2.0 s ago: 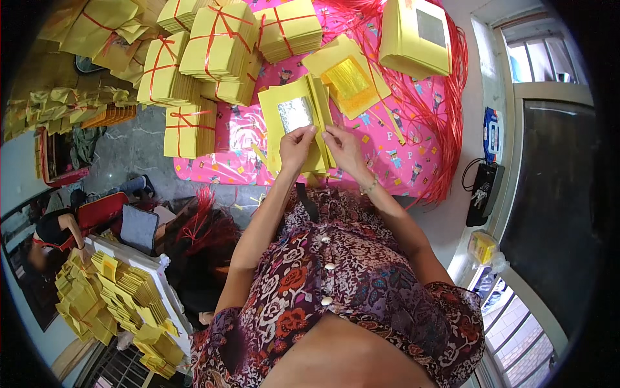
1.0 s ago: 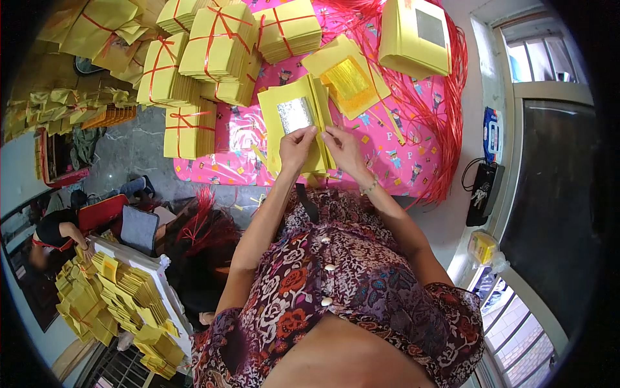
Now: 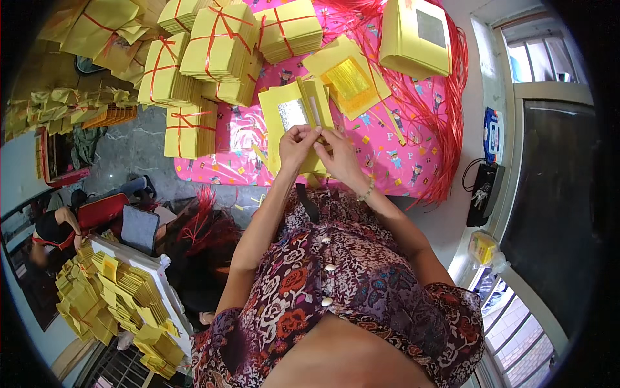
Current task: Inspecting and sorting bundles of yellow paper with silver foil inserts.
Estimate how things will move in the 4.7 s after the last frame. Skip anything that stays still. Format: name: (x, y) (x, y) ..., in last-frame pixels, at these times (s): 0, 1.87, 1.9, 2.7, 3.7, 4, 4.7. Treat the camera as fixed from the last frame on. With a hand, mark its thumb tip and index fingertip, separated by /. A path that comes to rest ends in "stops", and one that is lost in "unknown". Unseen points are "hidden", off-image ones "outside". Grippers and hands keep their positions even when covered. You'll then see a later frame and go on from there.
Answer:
left hand: (318, 129)/(314, 129) (278, 152)/(282, 143) (278, 152)/(281, 143) (283, 133)/(256, 115) (284, 134)/(266, 119) stops
right hand: (318, 145)/(321, 134) (341, 132)/(336, 123) (343, 131)/(339, 120) (324, 115)/(332, 120) stops

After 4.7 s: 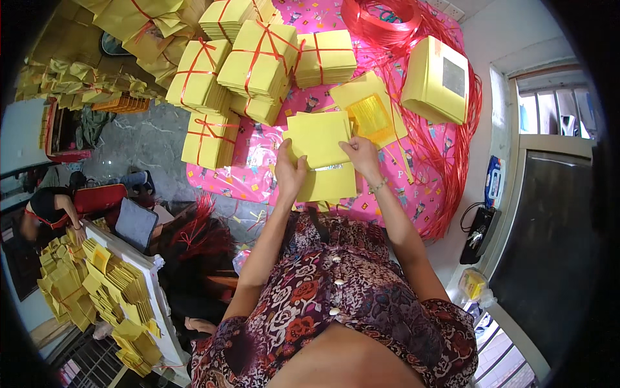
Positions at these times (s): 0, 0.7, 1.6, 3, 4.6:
batch of yellow paper sheets with silver foil: (320, 140) (318, 139) (317, 139) (334, 138) (385, 173)
batch of yellow paper sheets with silver foil: (326, 181) (326, 181) (326, 181) (326, 181) (326, 152)
left hand: (302, 157)/(287, 140) (318, 162)/(311, 152) (302, 166)/(300, 158) (309, 154)/(297, 139) (341, 166)/(336, 163)
right hand: (341, 145)/(349, 149) (343, 142)/(351, 140) (323, 164)/(329, 161) (363, 145)/(380, 131) (341, 193)/(346, 176)

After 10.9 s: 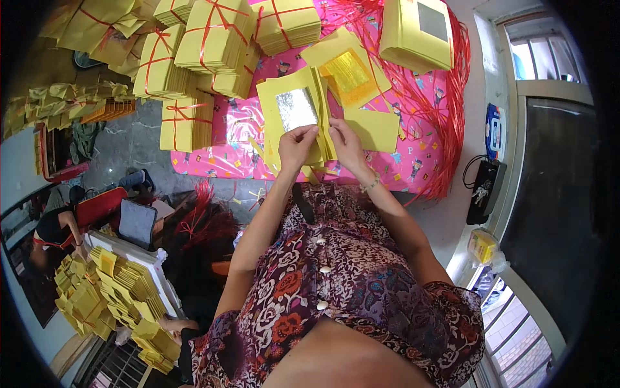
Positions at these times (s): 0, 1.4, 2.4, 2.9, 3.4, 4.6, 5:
right hand: (331, 129)/(329, 120) (322, 136)/(322, 122) (323, 135)/(323, 123) (322, 136)/(322, 123) (322, 136)/(324, 122) (322, 135)/(323, 123) (314, 142)/(317, 125)

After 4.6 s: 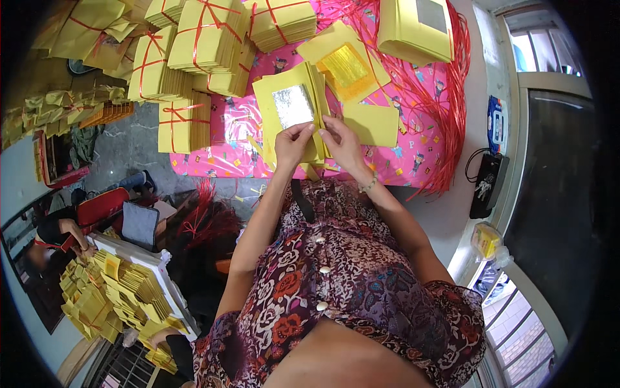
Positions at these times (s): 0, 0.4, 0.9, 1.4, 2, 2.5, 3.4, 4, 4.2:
left hand: (312, 126)/(312, 125) (312, 125)/(311, 123) (307, 124)/(311, 123) (308, 124)/(311, 124) (305, 119)/(314, 121) (268, 153)/(276, 132) (277, 116)/(266, 109) (277, 118)/(255, 100) (278, 118)/(256, 100)
right hand: (321, 132)/(322, 119) (314, 139)/(316, 122) (316, 135)/(317, 120) (318, 134)/(318, 120) (320, 127)/(326, 119) (335, 127)/(327, 122) (323, 102)/(335, 109) stops

